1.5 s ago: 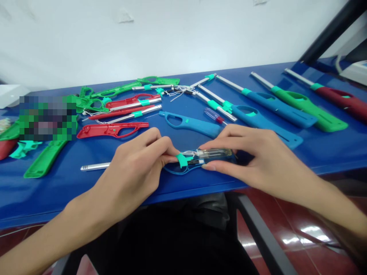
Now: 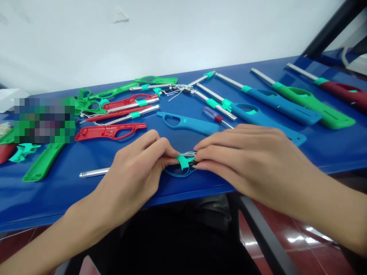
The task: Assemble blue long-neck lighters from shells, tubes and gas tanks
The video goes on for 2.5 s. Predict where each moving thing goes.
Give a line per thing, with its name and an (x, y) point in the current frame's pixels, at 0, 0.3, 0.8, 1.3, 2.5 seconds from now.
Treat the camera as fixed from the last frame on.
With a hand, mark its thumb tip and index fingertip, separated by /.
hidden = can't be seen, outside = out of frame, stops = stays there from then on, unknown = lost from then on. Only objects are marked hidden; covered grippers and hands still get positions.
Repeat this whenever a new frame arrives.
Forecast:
open blue lighter shell with metal tube and gas tank: (185, 167) (184, 167) (183, 167) (184, 167) (177, 168)
left hand: (164, 152)/(174, 160) (165, 152)/(174, 160) (166, 151)/(174, 159) (168, 154)/(174, 163) (174, 177)/(174, 149)
right hand: (203, 159)/(196, 161) (206, 159)/(198, 162) (200, 157)/(199, 160) (202, 158)/(200, 162) (188, 171)/(179, 160)

